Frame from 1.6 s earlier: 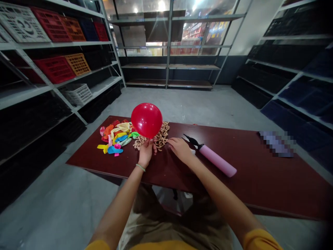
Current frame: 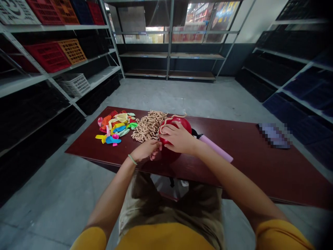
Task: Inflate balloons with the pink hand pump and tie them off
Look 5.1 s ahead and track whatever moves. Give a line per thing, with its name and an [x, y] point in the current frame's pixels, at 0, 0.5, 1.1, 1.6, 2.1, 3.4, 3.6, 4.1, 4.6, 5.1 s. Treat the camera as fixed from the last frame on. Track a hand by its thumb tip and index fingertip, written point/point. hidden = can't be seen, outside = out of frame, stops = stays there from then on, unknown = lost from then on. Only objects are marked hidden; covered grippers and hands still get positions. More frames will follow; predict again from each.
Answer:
red inflated balloon: [176, 133] [175, 134] [177, 139] [179, 145] [182, 146] [184, 151] [186, 146] [188, 122] [185, 121] [184, 140]
beige wavy string: [172, 118] [169, 117] [174, 119] [172, 128] [176, 124] [177, 127] [175, 125] [171, 119] [165, 148] [175, 134]
left hand: [164, 145]/[161, 150] [158, 142]/[156, 148] [152, 132]/[154, 131] [170, 129]/[170, 132] [176, 125]/[178, 125] [176, 125]/[173, 129] [176, 124]/[171, 128] [166, 123]/[163, 127] [164, 127]/[164, 130] [170, 134]/[170, 135]
right hand: [166, 144]/[160, 138] [162, 142]/[158, 142] [165, 133]/[165, 135] [171, 133]/[171, 136] [176, 132]/[174, 135] [178, 133]/[174, 135] [177, 131]/[174, 133] [181, 135]/[179, 130] [169, 149]/[165, 148] [182, 133]/[181, 135]

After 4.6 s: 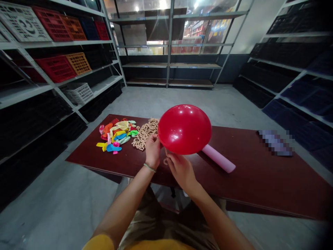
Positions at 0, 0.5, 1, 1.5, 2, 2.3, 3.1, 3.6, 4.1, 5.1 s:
red inflated balloon: [184, 129] [183, 148] [187, 153] [188, 155] [176, 151] [176, 154] [177, 160] [179, 161] [179, 162] [186, 161]
beige wavy string: [164, 157] [174, 142] [181, 146] [190, 143] [171, 140] [169, 145] [168, 143] [173, 147] [174, 148] [175, 150]
left hand: [163, 135]/[164, 138] [169, 143]/[169, 143] [172, 148]/[167, 153] [178, 145]/[173, 148] [167, 139]/[163, 142] [169, 140]/[165, 144] [166, 141]/[164, 145] [170, 149]/[170, 149] [170, 149]/[170, 150] [178, 155]/[177, 157]
right hand: [168, 158]/[165, 156] [181, 142]/[180, 144] [193, 137]/[191, 139] [201, 136]/[201, 138] [179, 143]/[172, 141] [173, 147]/[173, 147] [176, 138]/[173, 139] [176, 137]/[177, 144] [174, 140]/[174, 145] [170, 139]/[168, 142]

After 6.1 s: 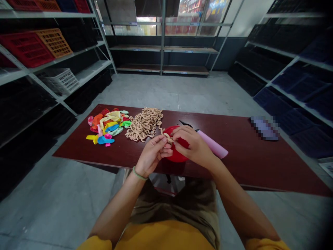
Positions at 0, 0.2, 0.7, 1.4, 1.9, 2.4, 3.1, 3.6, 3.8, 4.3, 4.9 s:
red inflated balloon: [176, 146] [176, 146] [182, 150] [185, 154] [181, 150] [181, 148] [181, 148] [180, 142] [181, 140] [182, 139] [184, 134]
beige wavy string: [168, 138] [168, 137] [167, 136] [169, 138] [169, 139] [171, 139] [172, 138] [171, 131] [169, 132] [166, 133] [166, 131]
left hand: [168, 139]/[167, 139] [169, 139]/[167, 140] [171, 142]/[170, 140] [177, 143]/[174, 141] [177, 141]/[174, 139] [176, 138]/[174, 139] [177, 136]/[175, 137] [172, 129]/[170, 130] [168, 127]/[168, 130] [164, 127]/[164, 129] [165, 124]/[165, 127]
right hand: [175, 143]/[175, 143] [176, 143]/[174, 144] [175, 139]/[170, 140] [179, 141]/[175, 140] [180, 142]/[180, 144] [180, 139]/[178, 140] [180, 137]/[178, 138] [181, 137]/[180, 138] [178, 140]/[178, 141] [176, 145]/[175, 148] [176, 145]/[176, 144]

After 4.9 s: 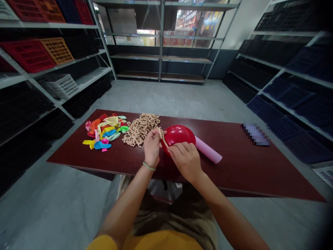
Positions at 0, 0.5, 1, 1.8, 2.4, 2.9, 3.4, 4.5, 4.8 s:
red inflated balloon: [179, 140] [173, 122] hidden hidden hidden hidden hidden hidden hidden
pink hand pump: [205, 149] [205, 149] [205, 149] [205, 149] [205, 149] [205, 149] [200, 145] [165, 158] [157, 156]
blue balloon: [102, 145] [102, 145] [102, 145] [102, 145] [122, 139] [156, 140] [159, 133] [135, 134] [130, 134]
left hand: [161, 130]/[161, 133] [152, 131]/[151, 131] [151, 130]/[149, 126] [92, 145]/[92, 143] [115, 142]/[123, 145] [160, 143]/[160, 141] [163, 136]/[161, 135] [139, 133]/[140, 131] [132, 132]/[137, 136]
right hand: [171, 151]/[172, 149] [179, 138]/[188, 127] unknown

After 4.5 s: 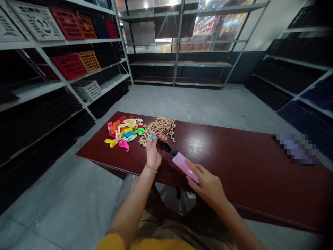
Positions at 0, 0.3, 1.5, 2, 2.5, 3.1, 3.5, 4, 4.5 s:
pink hand pump: [182, 164] [174, 161] [180, 164] [170, 156] [177, 164] [186, 174] [170, 157] [178, 165] [184, 174]
blue balloon: [152, 137] [147, 137] [148, 123] [146, 123] [146, 122] stops
left hand: [157, 136]/[157, 134] [150, 135]/[154, 139] [152, 127]/[154, 132] stops
right hand: [190, 175]/[187, 160] [178, 171]/[179, 154] [188, 179]/[185, 161] [175, 166]/[172, 152] [183, 174]/[179, 159] [193, 187]/[189, 170] [176, 167]/[173, 153] [185, 175]/[180, 160] [193, 186]/[187, 169]

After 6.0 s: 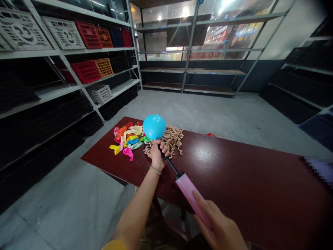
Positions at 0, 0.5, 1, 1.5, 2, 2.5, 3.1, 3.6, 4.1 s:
pink hand pump: [191, 195] [178, 177] [186, 186] [187, 190] [177, 176] [182, 181] [196, 199] [183, 184] [179, 176]
right hand: [201, 214]/[195, 192] [183, 191]/[182, 172] [193, 201]/[190, 181] [196, 207]/[192, 185] [183, 190]/[180, 172] [188, 195]/[185, 176] [204, 214]/[198, 192] [190, 201]/[187, 181] [184, 189]/[183, 171]

